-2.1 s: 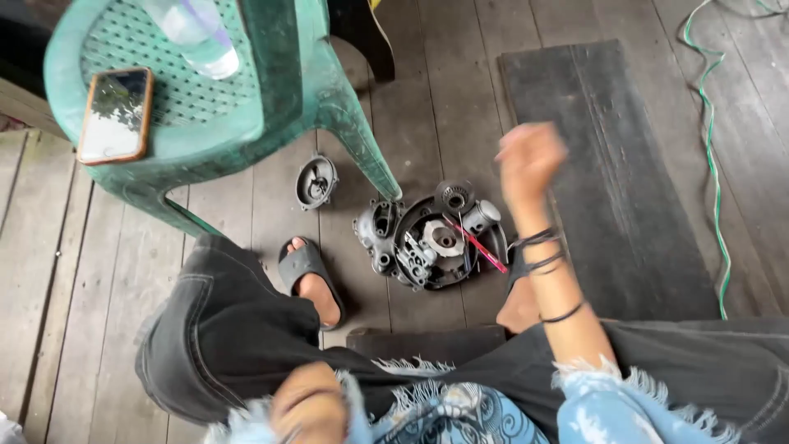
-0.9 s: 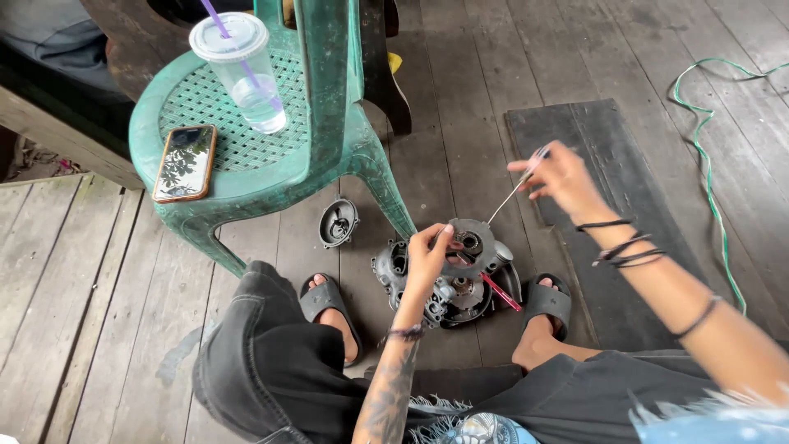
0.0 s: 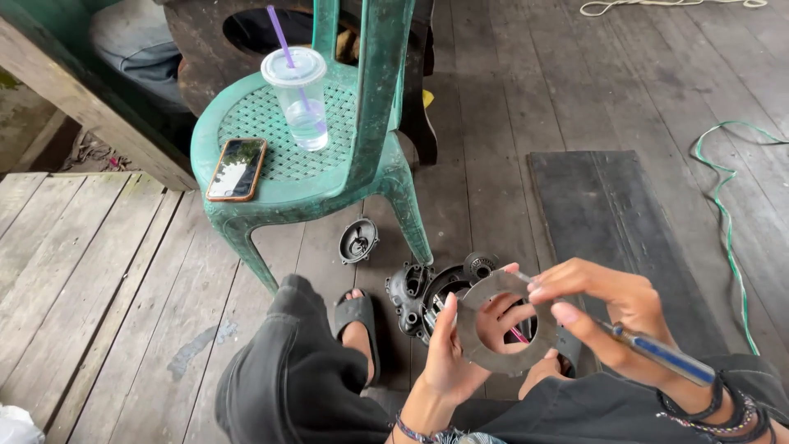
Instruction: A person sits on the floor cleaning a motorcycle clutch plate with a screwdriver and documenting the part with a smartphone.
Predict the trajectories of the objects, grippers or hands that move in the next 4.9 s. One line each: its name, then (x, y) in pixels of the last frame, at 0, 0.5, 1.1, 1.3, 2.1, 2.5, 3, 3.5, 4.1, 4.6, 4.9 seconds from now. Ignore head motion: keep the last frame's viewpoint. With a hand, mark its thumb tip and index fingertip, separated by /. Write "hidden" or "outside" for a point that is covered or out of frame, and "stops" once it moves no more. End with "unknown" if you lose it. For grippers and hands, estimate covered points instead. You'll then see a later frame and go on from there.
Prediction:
ring-shaped metal clutch plate: (505, 323) (508, 336) (491, 359) (481, 374) (475, 376) (492, 391) (480, 383) (461, 393) (449, 402) (444, 397) (446, 393)
blue-handled screwdriver: (620, 334) (606, 346) (590, 390) (576, 415) (555, 426) (634, 434) (602, 435) (560, 430) (551, 422) (542, 423) (541, 423)
left hand: (452, 291)/(513, 267) (447, 317)/(517, 277) (434, 338)/(501, 292) (425, 344)/(497, 302) (428, 357)/(490, 315) (446, 370)/(517, 333) (447, 385)/(500, 321) (447, 416)/(463, 341) (418, 406)/(445, 350) (414, 398)/(455, 331) (413, 402)/(456, 333)
right hand: (567, 313)/(544, 299) (540, 324)/(527, 313) (525, 355)/(515, 341) (519, 373)/(510, 358) (500, 384)/(498, 367) (584, 416)/(543, 405) (576, 399)/(573, 380) (522, 392)/(523, 387) (512, 389)/(509, 383) (510, 382)/(508, 377) (507, 380)/(506, 374)

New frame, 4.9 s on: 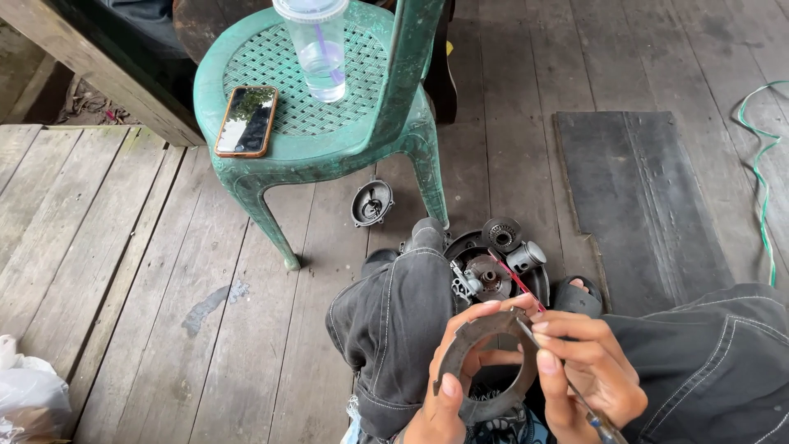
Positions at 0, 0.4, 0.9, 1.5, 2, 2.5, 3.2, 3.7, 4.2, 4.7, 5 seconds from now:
ring-shaped metal clutch plate: (488, 366) (494, 367) (496, 365) (495, 360) (499, 361) (498, 359) (498, 359) (501, 359) (504, 361) (496, 370) (494, 370)
blue-handled screwdriver: (577, 397) (581, 397) (590, 396) (581, 392) (590, 383) (587, 391) (591, 394) (599, 391) (596, 386) (578, 392) (582, 394)
left hand: (455, 375)/(496, 303) (472, 380)/(502, 304) (492, 386)/(506, 306) (490, 378)/(500, 301) (494, 384)/(501, 302) (495, 382)/(504, 300) (495, 385)/(508, 301) (500, 387)/(509, 300) (504, 391)/(512, 300) (511, 421)/(517, 311) (506, 418)/(513, 312)

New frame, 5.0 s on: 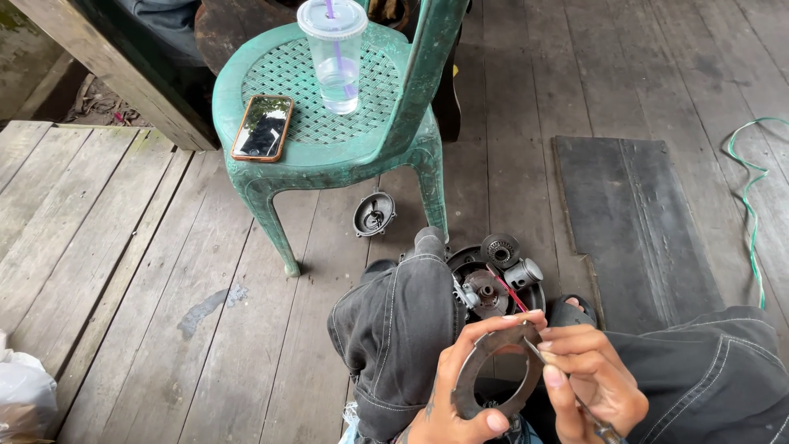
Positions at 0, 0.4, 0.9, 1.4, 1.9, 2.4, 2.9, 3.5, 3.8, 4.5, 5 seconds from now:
ring-shaped metal clutch plate: (498, 374) (508, 372) (505, 371) (513, 369) (512, 368) (511, 367) (527, 362) stops
blue-handled screwdriver: (579, 403) (594, 402) (586, 407) (594, 399) (588, 402) (607, 411) (616, 408) (621, 399) (624, 398) stops
left hand: (511, 419)/(516, 319) (520, 417)/(520, 320) (511, 390)/(521, 317) (518, 393)/(526, 320) (510, 386)/(524, 323) (512, 383)/(522, 321) (534, 383)/(536, 316) (536, 380)/(535, 315) (537, 384)/(534, 316) (545, 391)/(539, 319) (546, 390)/(536, 318)
right hand: (550, 367)/(549, 368) (553, 362)/(553, 366) (552, 365)/(552, 369) (555, 358)/(554, 358) (550, 364)/(558, 361) (557, 361)/(568, 359) (568, 358)/(573, 356) (569, 354)/(571, 352) (570, 354)/(571, 354) stops

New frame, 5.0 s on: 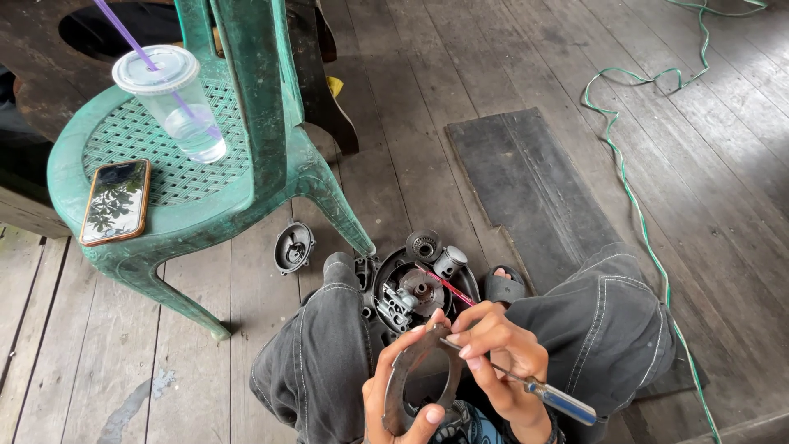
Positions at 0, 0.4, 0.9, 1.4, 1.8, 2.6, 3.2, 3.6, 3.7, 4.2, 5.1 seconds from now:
blue-handled screwdriver: (520, 380) (521, 380) (513, 379) (511, 390) (511, 386) (505, 376) (507, 381) (506, 377) (503, 381) (509, 384) (507, 388)
left hand: (442, 404)/(422, 331) (445, 406)/(422, 328) (451, 405)/(419, 326) (453, 405)/(419, 327) (455, 405)/(419, 329) (458, 405)/(417, 328) (455, 408)/(416, 330) (456, 408)/(414, 328) (455, 407)/(415, 327) (458, 406)/(417, 327) (450, 419)/(417, 333)
right hand: (469, 355)/(468, 357) (468, 354)/(467, 355) (463, 352)/(461, 353) (461, 358)/(459, 357) (462, 357)/(459, 356) (458, 352)/(457, 351) (456, 357)/(453, 354) (454, 355)/(452, 352) (455, 357)/(453, 352) (457, 359)/(454, 355) (463, 360)/(461, 357)

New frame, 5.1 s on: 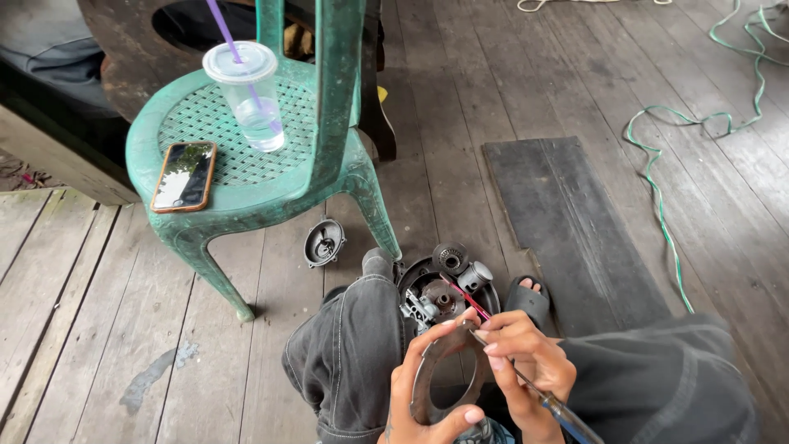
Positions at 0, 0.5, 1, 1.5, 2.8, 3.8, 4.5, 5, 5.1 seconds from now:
ring-shaped metal clutch plate: (450, 375) (369, 387) (400, 373) (431, 375) (466, 361) stops
blue-handled screwdriver: (535, 390) (537, 391) (505, 408) (548, 404) (579, 390) stops
left hand: (481, 408)/(455, 323) (334, 426)/(365, 311) (329, 374)/(396, 300) (369, 375)/(433, 306) (417, 359)/(463, 295) (441, 358)/(466, 299) (448, 363)/(469, 302) stops
right hand: (492, 358)/(492, 354) (518, 365)/(518, 358) (500, 391)/(503, 391) (490, 366)/(490, 363) (514, 350)/(516, 331) (513, 352)/(507, 343) stops

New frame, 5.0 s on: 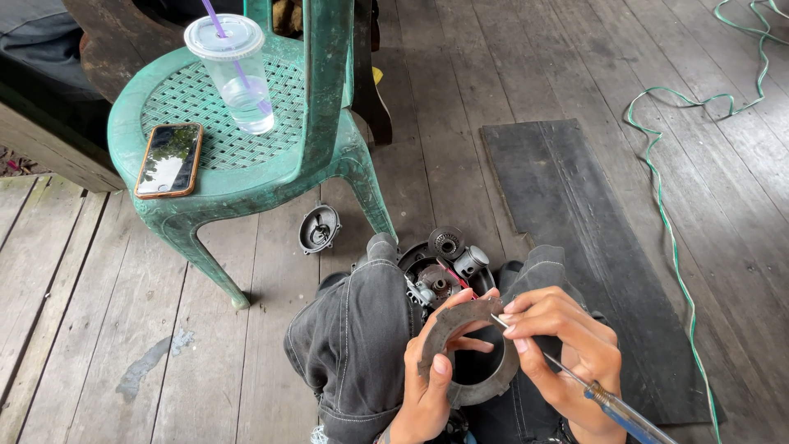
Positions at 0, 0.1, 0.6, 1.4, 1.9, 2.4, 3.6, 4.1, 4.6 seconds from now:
ring-shaped metal clutch plate: (470, 353) (469, 352) (469, 353) (459, 347) (467, 350) (446, 368) (443, 360) (421, 339) (337, 354)
blue-handled screwdriver: (583, 386) (584, 381) (582, 386) (635, 405) (463, 383) (434, 387) (430, 370) (409, 361) (354, 370)
left hand: (447, 352)/(467, 291) (447, 353)/(467, 291) (447, 352)/(469, 293) (431, 348)/(455, 293) (468, 382)/(467, 316) (434, 386)/(430, 340) (440, 375)/(434, 333) (396, 343)/(392, 290) (306, 369)/(294, 313)
right hand: (513, 346)/(509, 342) (514, 344)/(511, 338) (512, 345)/(509, 343) (555, 390)/(549, 412) (447, 421)/(469, 408) (670, 348)/(626, 314) (595, 273)/(584, 261) (614, 247)/(609, 235) (413, 402)/(424, 374)

